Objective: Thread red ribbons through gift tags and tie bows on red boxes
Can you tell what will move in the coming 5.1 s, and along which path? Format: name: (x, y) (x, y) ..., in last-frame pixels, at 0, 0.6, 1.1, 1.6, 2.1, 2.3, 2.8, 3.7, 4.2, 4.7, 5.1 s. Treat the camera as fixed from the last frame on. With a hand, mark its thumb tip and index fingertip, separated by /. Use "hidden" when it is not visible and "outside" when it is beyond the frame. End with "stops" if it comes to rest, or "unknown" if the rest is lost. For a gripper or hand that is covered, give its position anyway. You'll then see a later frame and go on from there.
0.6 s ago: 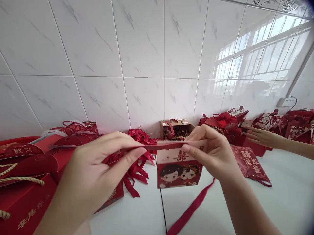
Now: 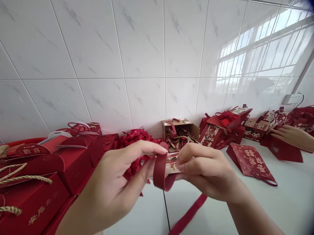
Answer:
gift box with cartoon couple and strap: (172, 164) (178, 166) (178, 163) (178, 161) (190, 160) (193, 159) (188, 168) (172, 186) (179, 174) (173, 189) (189, 194)
left hand: (152, 160)/(166, 156) (167, 159)/(183, 160) (174, 164)/(186, 158) (175, 167)/(188, 168) (174, 170)/(191, 170) (176, 168)/(193, 168) (177, 168)/(184, 144) (172, 145)/(173, 144) (173, 146)/(177, 145) (167, 151)/(164, 147) (148, 134)/(142, 123)
right hand: (181, 169)/(184, 185) (188, 161)/(197, 182) (187, 163)/(197, 180) (189, 163)/(195, 180) (195, 159)/(194, 176) (195, 161)/(196, 178) (194, 162)/(198, 176) (170, 158)/(170, 147) (169, 157)/(179, 157) (183, 162)/(190, 168) (191, 153)/(197, 158)

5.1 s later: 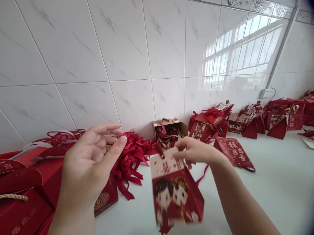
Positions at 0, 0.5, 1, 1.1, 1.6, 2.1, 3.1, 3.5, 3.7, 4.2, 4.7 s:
small red gift box with cord handle: (105, 195) (105, 195) (105, 195) (105, 195) (107, 197) (126, 189) (139, 189) (142, 184) (153, 183) stops
red satin ribbon: (202, 178) (202, 178) (202, 178) (202, 178) (202, 178) (195, 188) (175, 191) (178, 190) (178, 190) (178, 189) (176, 188)
left hand: (128, 138)/(121, 127) (121, 140)/(114, 132) (92, 148)/(90, 146) (96, 163)/(95, 158) (110, 177)/(107, 173) (121, 171)/(117, 174) (141, 170)/(140, 161) (133, 161)/(142, 159) (146, 166)/(149, 154) (152, 174)/(157, 169) (153, 171)/(155, 170)
right hand: (176, 152)/(182, 155) (233, 114)/(241, 105) (205, 133)/(198, 130) (183, 165)/(175, 160) (181, 192)/(172, 182) outside/(165, 217) (152, 176)/(152, 179) (162, 166)/(161, 170) (166, 168)/(164, 172) (169, 166)/(165, 170) (166, 167)/(162, 171)

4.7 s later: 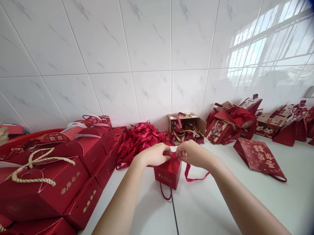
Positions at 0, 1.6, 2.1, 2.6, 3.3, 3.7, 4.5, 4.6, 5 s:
small red gift box with cord handle: (168, 170) (168, 165) (168, 165) (168, 172) (171, 172) (173, 174) (172, 172) stops
red satin ribbon: (191, 178) hidden hidden (203, 201) (192, 179) (196, 181) (152, 143) (150, 141) (143, 147)

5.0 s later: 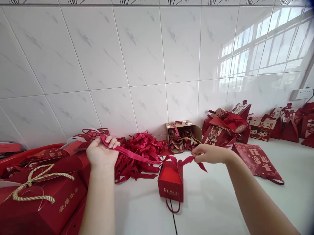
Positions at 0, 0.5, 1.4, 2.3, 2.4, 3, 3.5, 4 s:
small red gift box with cord handle: (171, 181) (183, 184) (174, 187) (174, 196) (174, 196) (174, 198) (176, 200) (175, 201)
red satin ribbon: (140, 157) (147, 155) (151, 158) (187, 160) (187, 160) (187, 157) (189, 157) (186, 176)
left hand: (105, 138)/(101, 141) (121, 135)/(120, 135) (132, 133)/(131, 124) (124, 125)/(125, 127) (130, 129)/(128, 129) (130, 128)/(129, 128) (133, 129)/(132, 130) (161, 139)/(158, 131)
right hand: (196, 162)/(202, 164) (198, 134)/(196, 140) (193, 131)/(191, 120) (203, 124)/(203, 127) (203, 124)/(202, 127) (196, 127)/(194, 131) (199, 126)/(198, 129) (181, 138)/(180, 139)

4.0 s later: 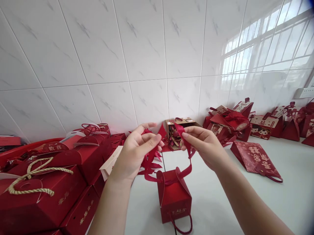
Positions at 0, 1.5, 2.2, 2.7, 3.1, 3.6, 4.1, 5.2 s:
small red gift box with cord handle: (174, 196) (175, 197) (174, 199) (174, 197) (175, 198) (175, 201) (172, 205) (184, 218)
red satin ribbon: (185, 172) (173, 142) (173, 182) (174, 183) (173, 184) (171, 186) (168, 188) (186, 184)
left hand: (161, 134)/(158, 126) (164, 138)/(164, 137) (117, 194)/(127, 197) (149, 189)/(145, 191) (162, 189)/(156, 195) (169, 193)/(159, 183) (166, 181)/(155, 184) (186, 192)/(179, 178)
right hand: (182, 133)/(181, 135) (181, 138)/(177, 141) (226, 173)/(228, 173) (191, 173)/(195, 182) (178, 181)/(190, 188) (179, 185)/(192, 190) (179, 188)/(192, 195) (193, 185)/(189, 196)

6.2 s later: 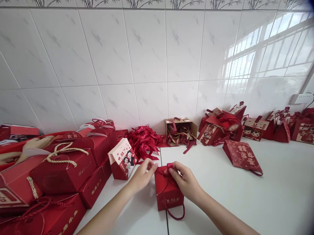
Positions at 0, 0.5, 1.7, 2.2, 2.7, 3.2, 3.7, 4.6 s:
small red gift box with cord handle: (169, 190) (169, 191) (167, 190) (168, 194) (170, 194) (168, 192) (164, 201) (167, 212)
red satin ribbon: (167, 170) (165, 170) (166, 168) (166, 170) (167, 171) (165, 173) (168, 182) (169, 193)
left hand: (157, 163)/(154, 167) (156, 166)/(153, 171) (168, 161)/(166, 155) (165, 174)/(164, 176) (163, 174)/(165, 175) (163, 173)/(161, 172) (162, 179)/(164, 181) (162, 186)/(166, 187)
right hand: (169, 167)/(169, 176) (168, 170)/(167, 176) (166, 169)/(164, 178) (168, 171)/(167, 174) (169, 173)/(166, 176) (167, 172)/(166, 181) (172, 171)/(168, 172) (167, 180)/(169, 181)

